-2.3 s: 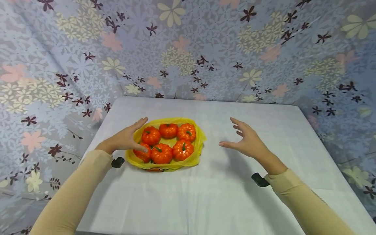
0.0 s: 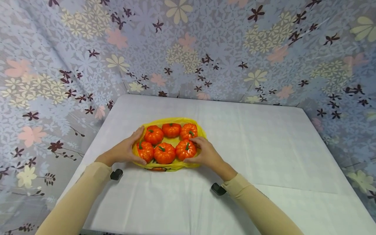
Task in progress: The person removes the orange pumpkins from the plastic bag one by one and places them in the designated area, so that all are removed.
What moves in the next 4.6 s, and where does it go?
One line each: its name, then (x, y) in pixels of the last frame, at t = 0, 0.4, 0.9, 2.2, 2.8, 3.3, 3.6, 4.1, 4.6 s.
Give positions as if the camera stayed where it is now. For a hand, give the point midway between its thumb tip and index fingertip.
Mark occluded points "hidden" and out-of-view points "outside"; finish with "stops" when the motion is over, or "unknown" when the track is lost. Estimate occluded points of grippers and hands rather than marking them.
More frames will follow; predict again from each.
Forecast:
small orange pumpkin: (186, 150) (185, 149) (190, 139) (239, 132) (270, 139) (275, 142) stops
right hand: (191, 150) (190, 147) (197, 138) (245, 130) (276, 136) (283, 137) (282, 137) (280, 129) (258, 121)

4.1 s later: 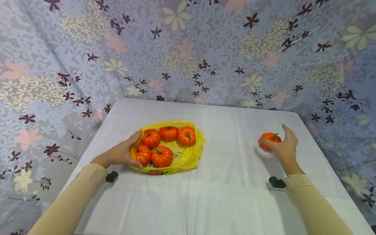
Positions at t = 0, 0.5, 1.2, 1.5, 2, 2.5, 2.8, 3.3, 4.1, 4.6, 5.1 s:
small orange pumpkin: (186, 136) (186, 136) (186, 136) (186, 136) (187, 135) (187, 135) (187, 135) (190, 128) (218, 130) (240, 135) (249, 140)
right hand: (276, 130) (254, 122) (214, 126) (198, 131) (191, 132) (190, 134) (190, 134) (192, 127) (219, 127) (241, 132) (251, 137)

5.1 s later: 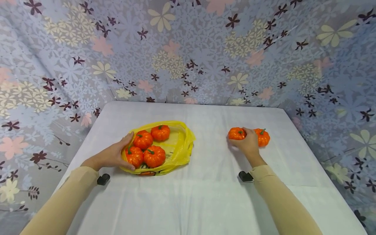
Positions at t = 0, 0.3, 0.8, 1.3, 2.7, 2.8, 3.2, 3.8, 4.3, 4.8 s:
small orange pumpkin: (154, 157) (154, 157) (154, 157) (154, 157) (154, 157) (154, 157) (154, 157) (155, 158) (156, 151) (170, 137)
right hand: (241, 134) (242, 135) (239, 126) (229, 122) (167, 146) (165, 148) (160, 156) (159, 156) (161, 150) (176, 136)

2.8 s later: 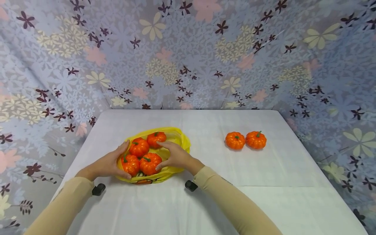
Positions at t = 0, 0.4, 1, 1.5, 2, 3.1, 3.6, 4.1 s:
small orange pumpkin: (150, 164) (151, 165) (151, 165) (153, 158) (166, 143) (210, 134) (212, 138) (212, 139)
right hand: (161, 154) (156, 163) (155, 163) (157, 157) (172, 142) (214, 132) (217, 136) (215, 125)

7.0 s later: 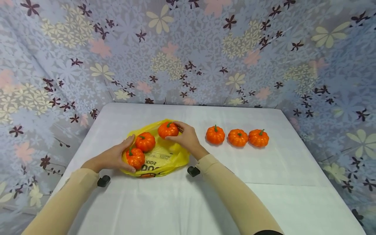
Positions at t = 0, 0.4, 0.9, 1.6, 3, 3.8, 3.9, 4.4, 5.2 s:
small orange pumpkin: (168, 131) (172, 129) (184, 130) (208, 141) (263, 160) stops
right hand: (174, 129) (178, 129) (190, 130) (216, 141) (269, 160) (254, 141) (249, 141) (212, 141) (162, 151)

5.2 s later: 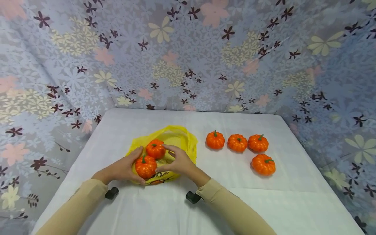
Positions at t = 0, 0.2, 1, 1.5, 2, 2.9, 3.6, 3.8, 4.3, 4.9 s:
small orange pumpkin: (146, 167) (146, 167) (144, 168) (148, 160) (179, 150) (239, 160) (238, 165) stops
right hand: (164, 156) (158, 159) (153, 165) (156, 158) (184, 150) (245, 160) (246, 154) (246, 142) (218, 140) (175, 149)

